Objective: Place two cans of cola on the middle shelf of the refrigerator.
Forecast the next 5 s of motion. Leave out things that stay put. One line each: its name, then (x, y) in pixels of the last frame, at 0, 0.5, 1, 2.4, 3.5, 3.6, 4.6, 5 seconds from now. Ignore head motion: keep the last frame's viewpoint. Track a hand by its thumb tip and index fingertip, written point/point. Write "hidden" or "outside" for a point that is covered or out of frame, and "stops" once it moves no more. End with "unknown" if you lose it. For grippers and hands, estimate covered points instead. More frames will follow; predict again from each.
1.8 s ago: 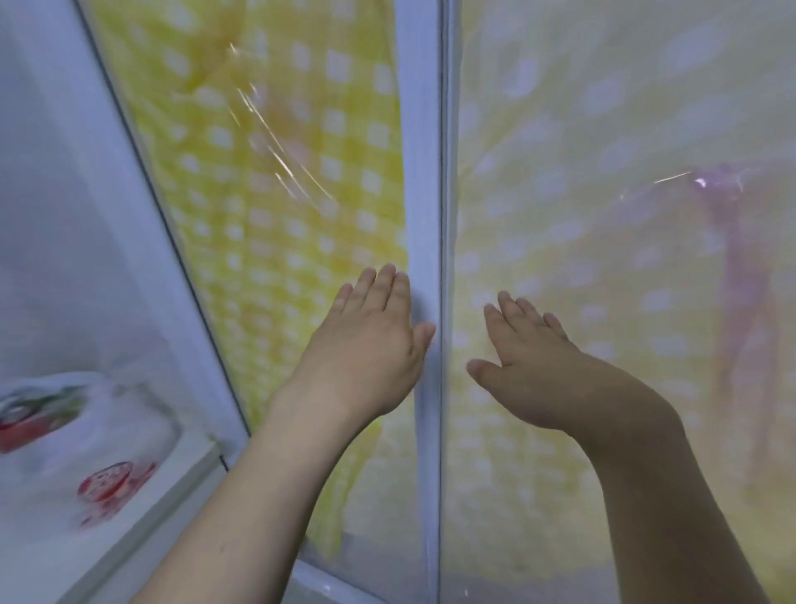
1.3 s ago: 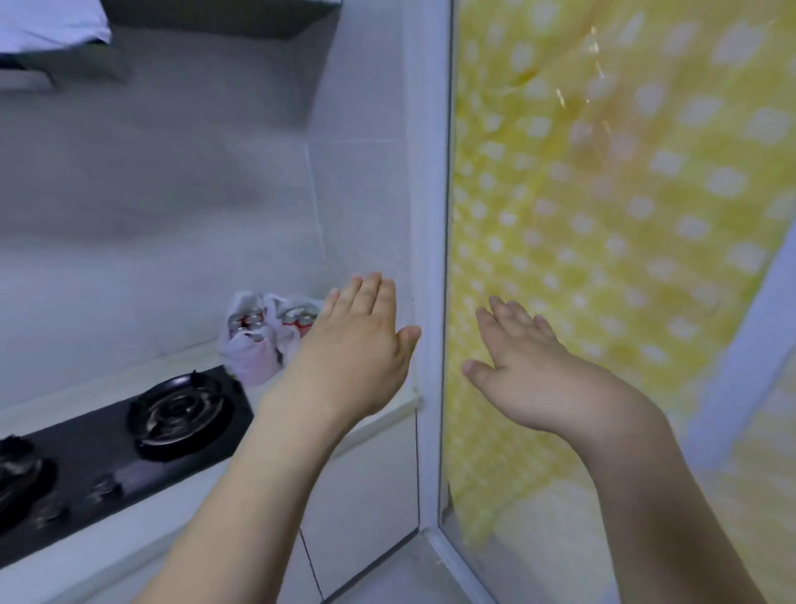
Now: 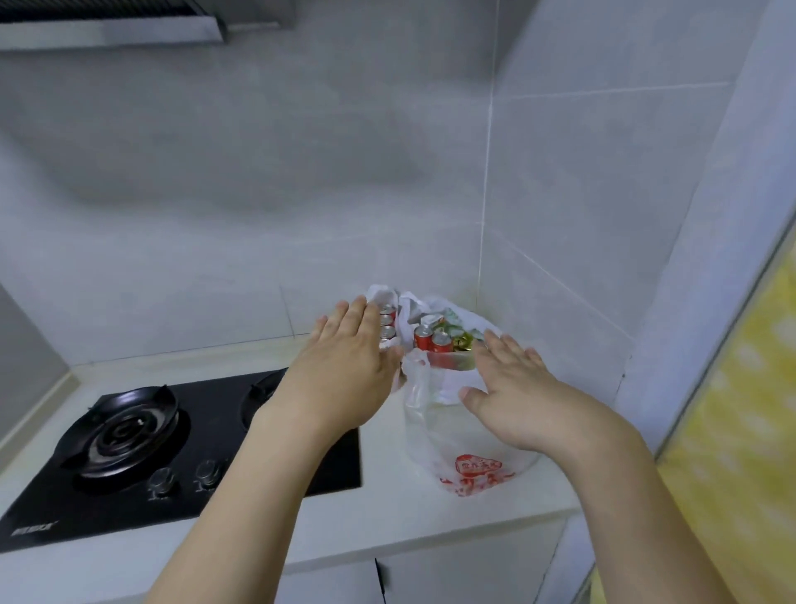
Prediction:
red cola can: hidden hidden (354, 321) (362, 356) (349, 251) (350, 247) (232, 279) (38, 338)
red cola can: hidden (380, 343) (380, 343) (383, 355) (412, 259) (413, 255) (308, 273) (153, 312)
left hand: (395, 337)/(374, 293) (359, 281)/(347, 256) (349, 291)/(339, 277) (371, 360)/(358, 351) (363, 245)/(350, 235) (363, 240)/(349, 230) (254, 259)/(235, 255) (78, 301)/(46, 301)
right hand: (462, 377)/(473, 328) (406, 303)/(410, 279) (392, 301)/(392, 301) (377, 359)/(392, 350) (403, 242)/(417, 239) (407, 237)/(421, 234) (289, 252)/(298, 247) (119, 292)/(135, 282)

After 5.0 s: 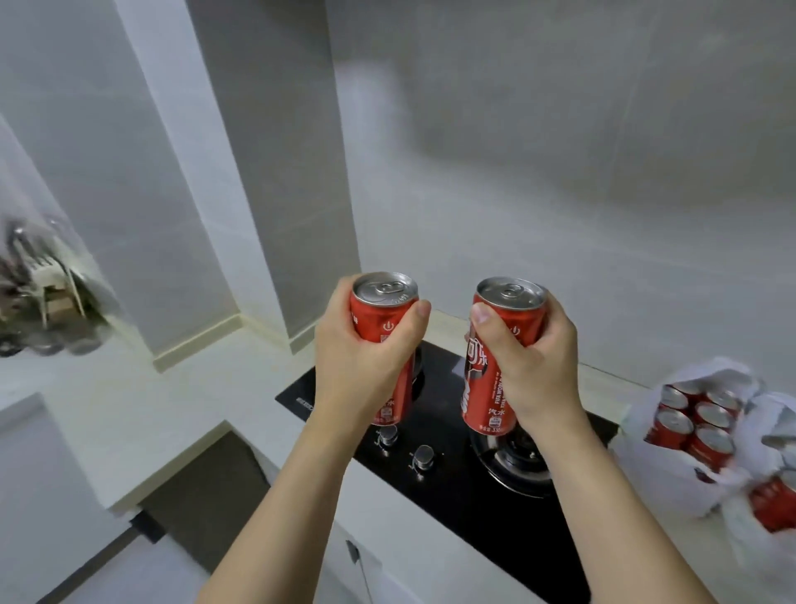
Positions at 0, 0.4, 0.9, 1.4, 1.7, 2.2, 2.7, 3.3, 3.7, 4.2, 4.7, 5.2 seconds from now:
red cola can: (384, 346) (212, 384) outside hidden hidden hidden hidden hidden hidden hidden hidden hidden
red cola can: (500, 356) (347, 358) (188, 426) outside hidden hidden hidden hidden hidden hidden hidden hidden
left hand: (427, 301)/(398, 286) (260, 329)/(229, 315) (15, 452)/outside unknown
right hand: (475, 312)/(488, 295) (298, 316)/(324, 299) (95, 413)/(124, 381) unknown

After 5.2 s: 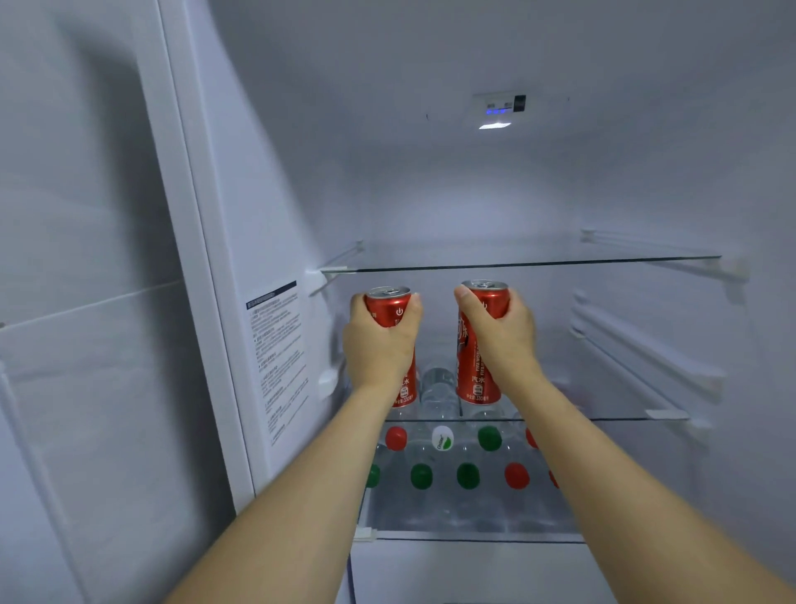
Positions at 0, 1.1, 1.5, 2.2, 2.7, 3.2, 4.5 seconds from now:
red cola can: (392, 345) (390, 311) (388, 305) (395, 301) (390, 299) (389, 301) (398, 313)
red cola can: (481, 342) (437, 310) (432, 307) (425, 302) (420, 300) (419, 302) (433, 314)
left hand: (416, 293)/(387, 299) (412, 292)/(381, 287) (402, 307)/(361, 285) (404, 330)/(391, 304) (407, 331)/(400, 307) (410, 334)/(402, 310) (432, 396)/(399, 351)
right hand: (459, 289)/(476, 291) (429, 287)/(440, 289) (425, 290)/(437, 286) (428, 315)/(440, 310) (434, 324)/(423, 311) (435, 323)/(428, 304) (507, 416)/(508, 361)

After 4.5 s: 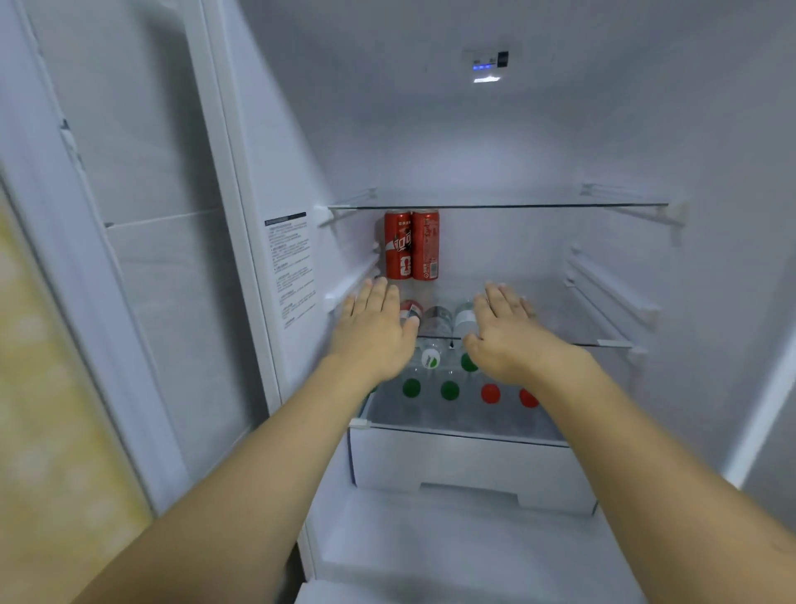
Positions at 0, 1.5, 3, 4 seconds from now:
left hand: (412, 311)/(391, 277) (44, 561)/outside unknown
right hand: (469, 329)/(479, 289) (165, 534)/(187, 427) unknown

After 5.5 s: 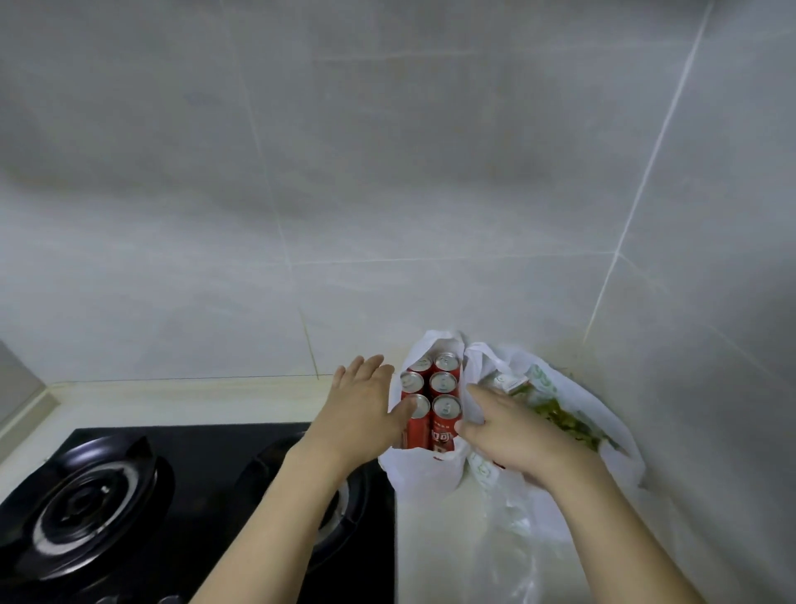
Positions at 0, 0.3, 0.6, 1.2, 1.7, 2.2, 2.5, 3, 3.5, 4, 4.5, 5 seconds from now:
red cola can: (415, 422) (415, 422) (415, 412) (416, 413) (397, 347) (303, 373) (217, 415) (149, 476) outside hidden hidden hidden
red cola can: (444, 423) (444, 423) (443, 415) (445, 414) (454, 371) (453, 353) (390, 397) (323, 415) (123, 545) hidden hidden hidden
left hand: (412, 395)/(391, 359) (415, 396)/(396, 369) (418, 413)/(397, 383) (430, 424)/(407, 384) (406, 342)/(384, 318) (321, 296)/(298, 276) (268, 319)/(232, 301) (199, 352)/(144, 339) outside unknown
right hand: (456, 417)/(458, 387) (451, 413)/(460, 407) (440, 421)/(455, 399) (433, 424)/(453, 402) (444, 371)/(460, 343) (431, 280)/(449, 267) (367, 311)/(380, 296) (285, 345)/(293, 324) (22, 480)/(59, 434) unknown

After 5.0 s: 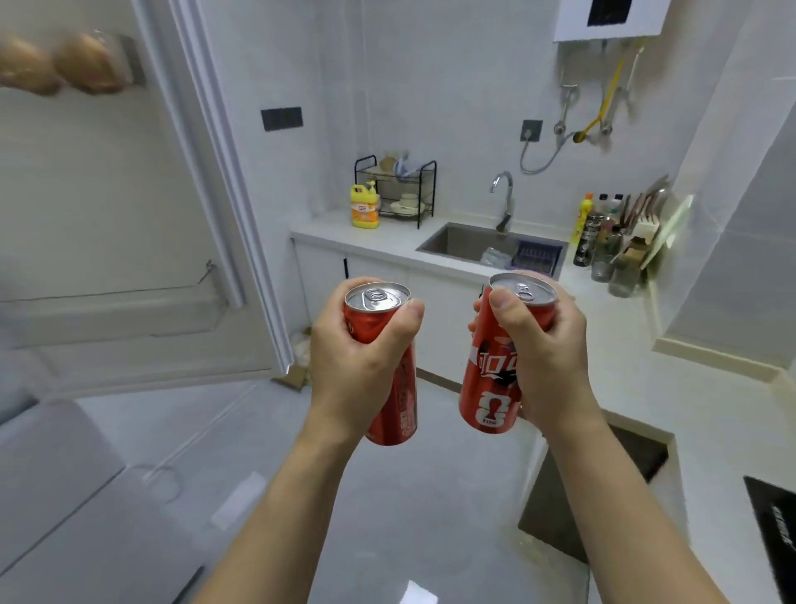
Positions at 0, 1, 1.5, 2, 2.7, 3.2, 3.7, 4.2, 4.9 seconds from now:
red cola can: (383, 362) outside outside outside outside outside outside outside outside
red cola can: (504, 354) outside outside outside outside outside outside outside outside
left hand: (418, 306)/(394, 294) outside outside outside outside outside outside outside outside
right hand: (499, 296)/(496, 282) outside outside outside outside outside outside outside outside

